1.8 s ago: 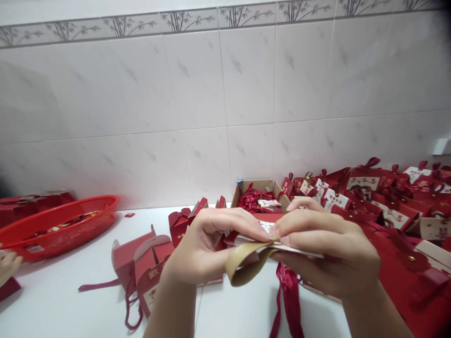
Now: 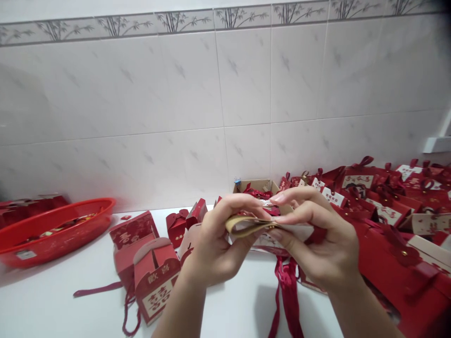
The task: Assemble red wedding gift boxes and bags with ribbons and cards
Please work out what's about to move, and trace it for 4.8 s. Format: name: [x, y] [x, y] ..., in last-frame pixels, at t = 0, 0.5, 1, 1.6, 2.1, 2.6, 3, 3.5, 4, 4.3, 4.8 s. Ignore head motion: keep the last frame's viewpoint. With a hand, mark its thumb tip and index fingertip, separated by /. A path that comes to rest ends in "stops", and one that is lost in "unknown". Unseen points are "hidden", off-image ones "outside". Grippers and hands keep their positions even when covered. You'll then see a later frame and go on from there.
white and red gift bag with gold handle: [271, 231] [267, 223] [271, 192] [322, 183] [322, 183] hidden hidden hidden hidden hidden hidden
left hand: [262, 232]/[268, 212] [253, 213]/[246, 184] unknown
right hand: [272, 229]/[280, 229] [259, 218]/[267, 219] [277, 196]/[282, 178] [350, 172]/[370, 154] [352, 170]/[371, 151] [280, 195]/[272, 188] [256, 218]/[253, 218] [251, 231]/[256, 242] [253, 238]/[254, 232] [258, 226]/[253, 221] [277, 195]/[275, 193]

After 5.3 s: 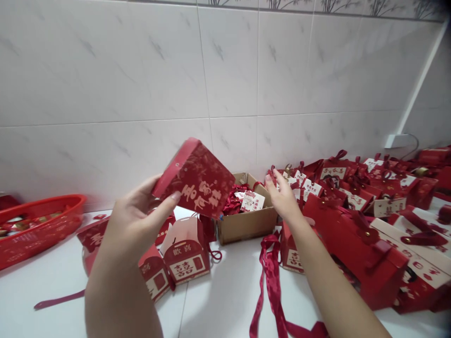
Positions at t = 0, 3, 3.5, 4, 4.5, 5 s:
red gift bag with gold characters: [197, 180] [240, 254] stops
dark red handle strap: hidden hidden [237, 168] [258, 208] [268, 221] [273, 259]
right hand: [265, 176]/[270, 170] [231, 200]/[235, 197] [237, 163]/[239, 163] [267, 191]/[263, 190] [271, 207]/[277, 196] [287, 234]/[295, 231]

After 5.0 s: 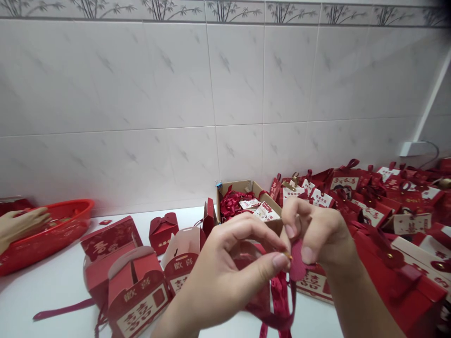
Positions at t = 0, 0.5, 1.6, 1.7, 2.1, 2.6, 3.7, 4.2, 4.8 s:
red gift bag with gold characters: [250, 272] [250, 272] [248, 274] [250, 275] [253, 274] [250, 259] [262, 242] [263, 239] [270, 247]
dark red handle strap: [285, 291] [263, 287] [273, 279] [273, 282] [272, 281] [257, 235] [270, 229] [269, 228] [265, 233]
left hand: [291, 260]/[289, 256] [268, 237]/[270, 246] [232, 256]/[242, 243] [233, 258]/[245, 242] [238, 248]/[242, 252] [246, 225]/[247, 231] [252, 224]/[259, 223] [252, 222]/[260, 222] [257, 223]/[261, 216]
right hand: [301, 260]/[312, 260] [273, 255]/[275, 233] [270, 277]/[267, 271] [269, 274]/[267, 270] [268, 266]/[266, 265] [263, 231]/[262, 231] [270, 230]/[272, 230] [272, 229]/[277, 234] [272, 222]/[280, 216]

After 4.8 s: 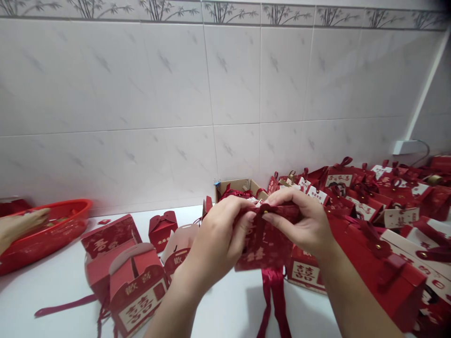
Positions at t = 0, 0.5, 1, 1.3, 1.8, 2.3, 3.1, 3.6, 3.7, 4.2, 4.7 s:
red gift bag with gold characters: [264, 238] [263, 227] [262, 208] [262, 205] [266, 213] [264, 220] [263, 232] [272, 238] [273, 226] [271, 223] [262, 234]
dark red handle strap: [259, 225] [272, 233] [284, 251] [280, 246] [276, 241] [274, 239] [270, 233] [267, 228] [270, 212] [253, 206] [240, 240]
left hand: [252, 216]/[256, 209] [264, 233]/[258, 207] [252, 243]/[272, 250] [251, 239]/[270, 245] [246, 233]/[261, 232] [247, 231]/[261, 226] [247, 232]/[261, 223] [254, 229]/[253, 204] [261, 228]/[243, 198] [240, 214]/[250, 214] [235, 220]/[239, 214]
right hand: [267, 215]/[274, 209] [275, 224]/[283, 227] [284, 236]/[285, 241] [289, 231]/[285, 242] [297, 228]/[284, 244] [285, 232]/[283, 243] [279, 232]/[283, 242] [277, 218]/[286, 213] [283, 203]/[293, 203] [285, 193]/[295, 194] [256, 238]/[258, 245]

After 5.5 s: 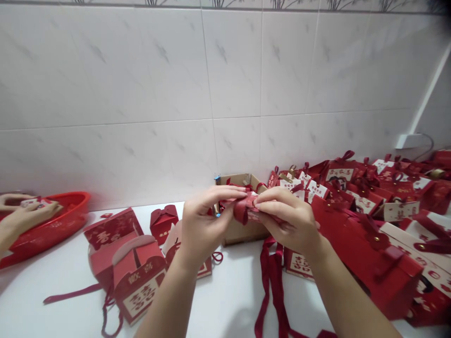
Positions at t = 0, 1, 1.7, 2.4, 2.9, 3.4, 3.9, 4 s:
red gift bag with gold characters: [257, 208] [255, 209] [258, 206] [257, 209] [262, 208] [262, 209] [261, 221] [261, 227]
dark red handle strap: [241, 211] [238, 213] [242, 213] [246, 201] [249, 194] [249, 197] stops
left hand: [236, 204]/[249, 199] [239, 205]/[246, 205] [244, 206]/[251, 206] [240, 207]/[252, 200] [247, 201]/[255, 201] [251, 201]/[254, 200] [254, 207]/[249, 190] [255, 210]/[251, 188]
right hand: [258, 212]/[255, 215] [257, 212]/[251, 217] [262, 208]/[256, 213] [262, 203]/[258, 191] [263, 203]/[256, 200] [264, 203]/[260, 204] [259, 207]/[261, 209] [258, 211]/[262, 212]

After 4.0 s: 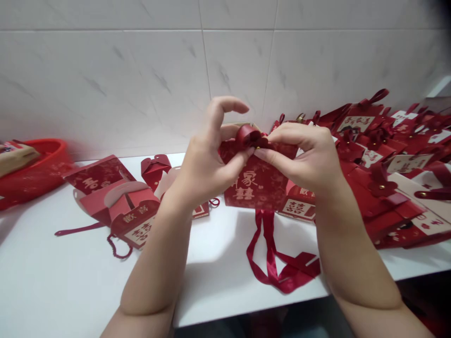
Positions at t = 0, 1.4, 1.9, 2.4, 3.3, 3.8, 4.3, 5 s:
red gift bag with gold characters: [256, 176] [272, 130] [272, 130] [272, 130] [272, 130] [272, 130] hidden hidden
red gift bag with gold characters: hidden [198, 148] [198, 148] [198, 154] [198, 162] [179, 143] [245, 143] [343, 106]
left hand: [256, 149]/[253, 116] [242, 140]/[221, 78] [212, 131]/[176, 56] [169, 115]/[98, 36] [206, 154]/[194, 148] [172, 138]/[171, 138] [216, 115]/[209, 57] [214, 115]/[213, 107]
right hand: [259, 153]/[263, 154] [307, 127]/[313, 117] [273, 133]/[278, 130] unknown

